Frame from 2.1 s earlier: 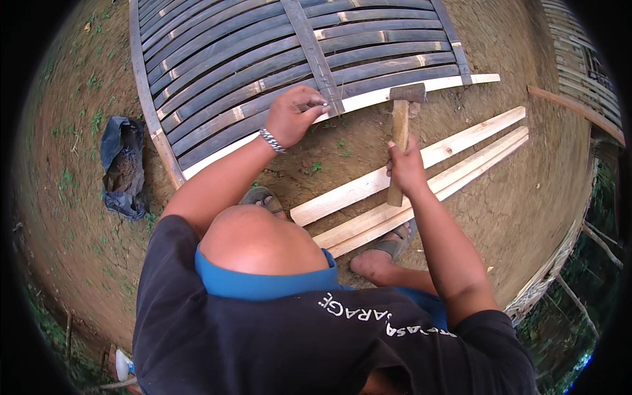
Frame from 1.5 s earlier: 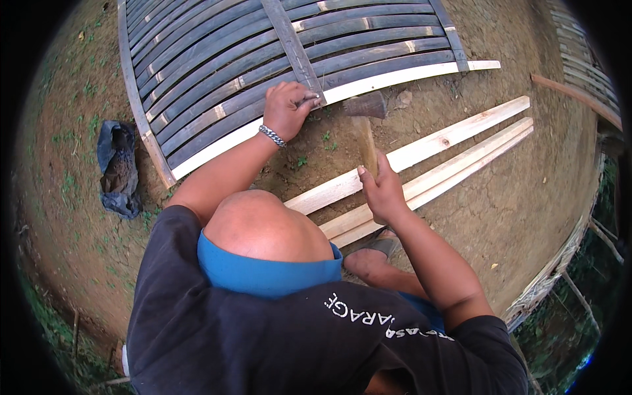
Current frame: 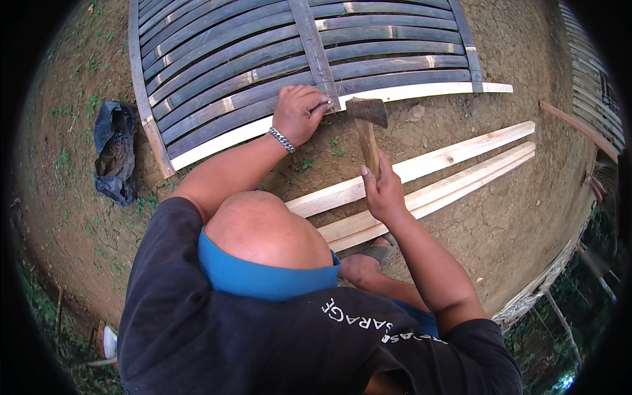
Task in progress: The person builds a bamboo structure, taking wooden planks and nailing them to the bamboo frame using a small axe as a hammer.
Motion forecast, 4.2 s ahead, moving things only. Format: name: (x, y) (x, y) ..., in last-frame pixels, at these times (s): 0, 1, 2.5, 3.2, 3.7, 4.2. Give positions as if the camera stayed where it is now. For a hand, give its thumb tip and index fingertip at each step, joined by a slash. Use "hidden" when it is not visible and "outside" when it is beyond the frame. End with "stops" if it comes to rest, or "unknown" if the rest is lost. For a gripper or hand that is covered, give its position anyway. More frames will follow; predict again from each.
small axe with wooden handle: (367, 136) (362, 120) (433, 135) (368, 121) (391, 129) (411, 146)
left hand: (326, 107)/(325, 103) (327, 108)/(325, 104) (314, 125)/(326, 77) (315, 126)/(327, 76) (315, 130)/(328, 79) (144, 133)/(136, 133)
right hand: (364, 169)/(374, 148) (371, 159)/(373, 133) (385, 156)/(393, 136) (375, 158)/(378, 135) (390, 164)/(395, 146) (399, 164)/(403, 156)

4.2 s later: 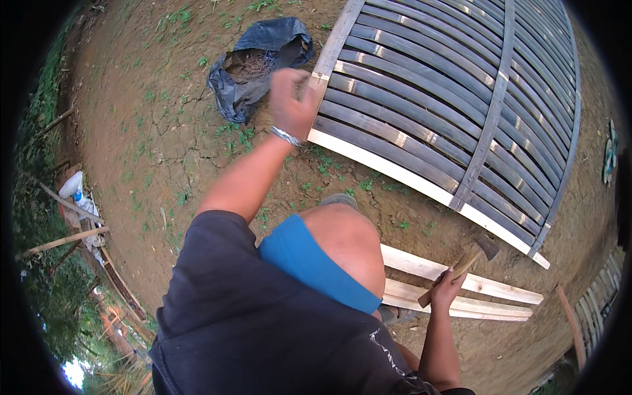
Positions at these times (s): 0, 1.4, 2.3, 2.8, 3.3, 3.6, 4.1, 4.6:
small axe with wooden handle: (467, 262) (452, 247) (463, 277) (466, 274) (472, 273) (490, 274) (529, 266) (541, 281)
left hand: (315, 85)/(308, 77) (239, 55)/(232, 54) (533, 248)/(533, 239) (533, 241)/(532, 233) (531, 242)/(531, 235) (530, 244)/(530, 239) stops
right hand: (451, 268)/(456, 264) (437, 256)/(444, 254) (449, 278)/(451, 275) (453, 278)/(453, 271) (460, 275)/(460, 270) (472, 280)/(479, 280) (513, 277)/(520, 276) (527, 284)/(537, 285)

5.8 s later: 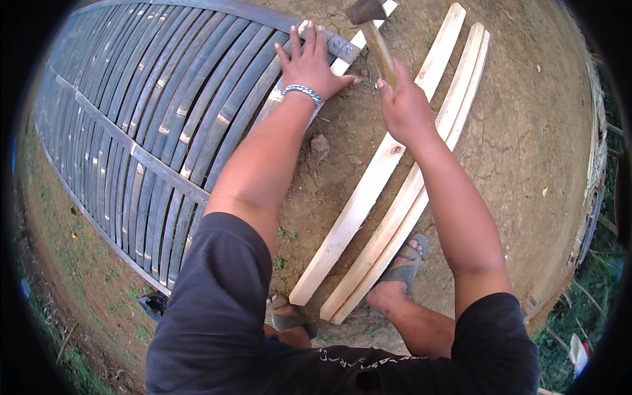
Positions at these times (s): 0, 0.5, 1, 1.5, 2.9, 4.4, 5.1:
small axe with wooden handle: (376, 41) (373, 68) (413, 80) (409, 141) (400, 150) (377, 43) (392, 31)
right hand: (384, 82)/(391, 59) (393, 99)/(399, 76) (407, 121)/(417, 100) (402, 178)/(413, 158) (391, 188)/(398, 168) (384, 85)/(390, 58) (392, 70)/(399, 44)

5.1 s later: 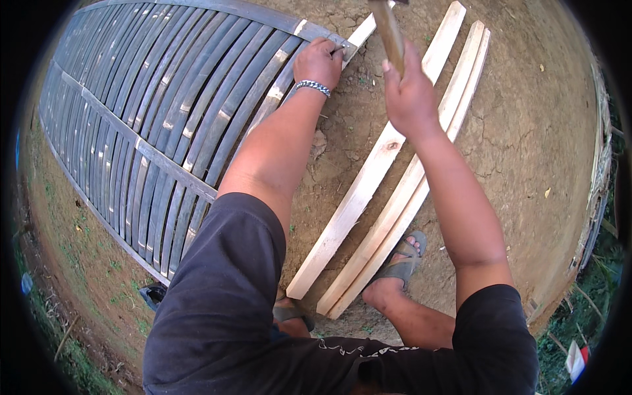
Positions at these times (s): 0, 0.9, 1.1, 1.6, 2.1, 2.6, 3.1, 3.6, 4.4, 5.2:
small axe with wooden handle: (388, 30) (376, 35) (423, 21) (366, 57) (391, 23) (429, 6) (404, 37) (510, 225) (453, 181) (433, 188)
pale wooden plank: (408, 186) (408, 186) (408, 186) (408, 186) (408, 186) (408, 186) (408, 186) (408, 186) (408, 186) (409, 155)
pale wooden plank: (419, 196) (419, 196) (419, 196) (419, 196) (419, 196) (419, 196) (419, 196) (419, 196) (419, 196) (429, 177)
pale wooden plank with dark knot: (381, 160) (381, 160) (381, 160) (381, 160) (381, 160) (381, 160) (381, 160) (381, 160) (365, 152) (364, 159)
left hand: (342, 52)/(338, 52) (344, 80)/(311, 33) unknown
right hand: (387, 67)/(395, 42) (389, 70)/(399, 49) (403, 57)/(424, 30) (387, 91)/(392, 67) (392, 66)/(407, 47) (400, 57)/(415, 39) (388, 72)/(403, 50) (510, 253)/(516, 235) (442, 201)/(451, 196) (410, 198)/(420, 199)

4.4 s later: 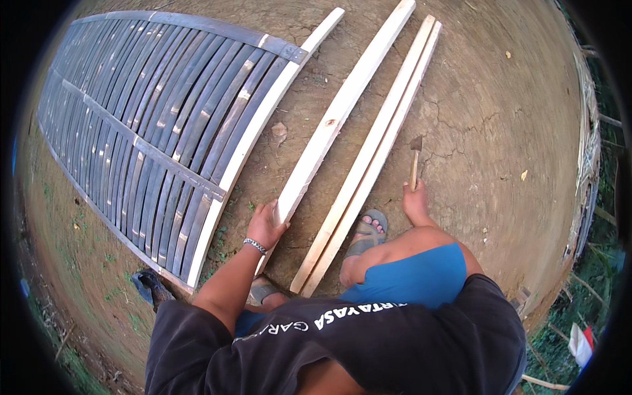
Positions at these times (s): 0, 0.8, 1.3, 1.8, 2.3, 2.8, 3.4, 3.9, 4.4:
small axe with wooden handle: (415, 163) (392, 169) (392, 172) (394, 172) (421, 133) (306, 143) (287, 218) (292, 180) (286, 178)
pale wooden plank: (367, 153) (361, 137) (359, 135) (351, 135) (326, 141) (245, 216) (243, 264) (238, 191) (236, 158)
pale wooden plank: (380, 159) (381, 155) (384, 157) (384, 157) (390, 155) (379, 182) stops
left hand: (286, 226)/(272, 201) (319, 219)/(309, 203) (324, 225)/(312, 206) (318, 221)/(308, 208) (259, 225)/(247, 204) (218, 269)/(205, 247) (229, 291)/(220, 277) (195, 323)/(176, 317) (160, 284)/(156, 276)
right hand: (404, 182)/(414, 177) (369, 179)/(381, 181) (373, 182)/(381, 180) (375, 180)/(382, 181) (400, 140)/(406, 138) (332, 155)/(335, 137) (324, 238)/(311, 207) (317, 202)/(311, 178) (305, 208)/(306, 182)

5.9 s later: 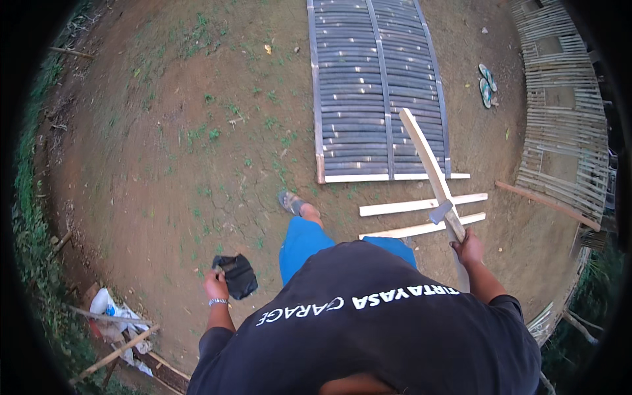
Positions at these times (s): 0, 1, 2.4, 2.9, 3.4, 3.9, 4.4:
small axe with wooden handle: (450, 218) outside outside outside outside outside hidden
pale wooden plank: (439, 188) outside outside outside outside outside outside
black plastic bag of nails: (237, 276) (150, 84) hidden outside hidden outside outside
left hand: (221, 274)/(217, 273) (139, 94)/(136, 95) outside outside unknown
right hand: (453, 245)/(465, 237) outside outside outside outside outside outside

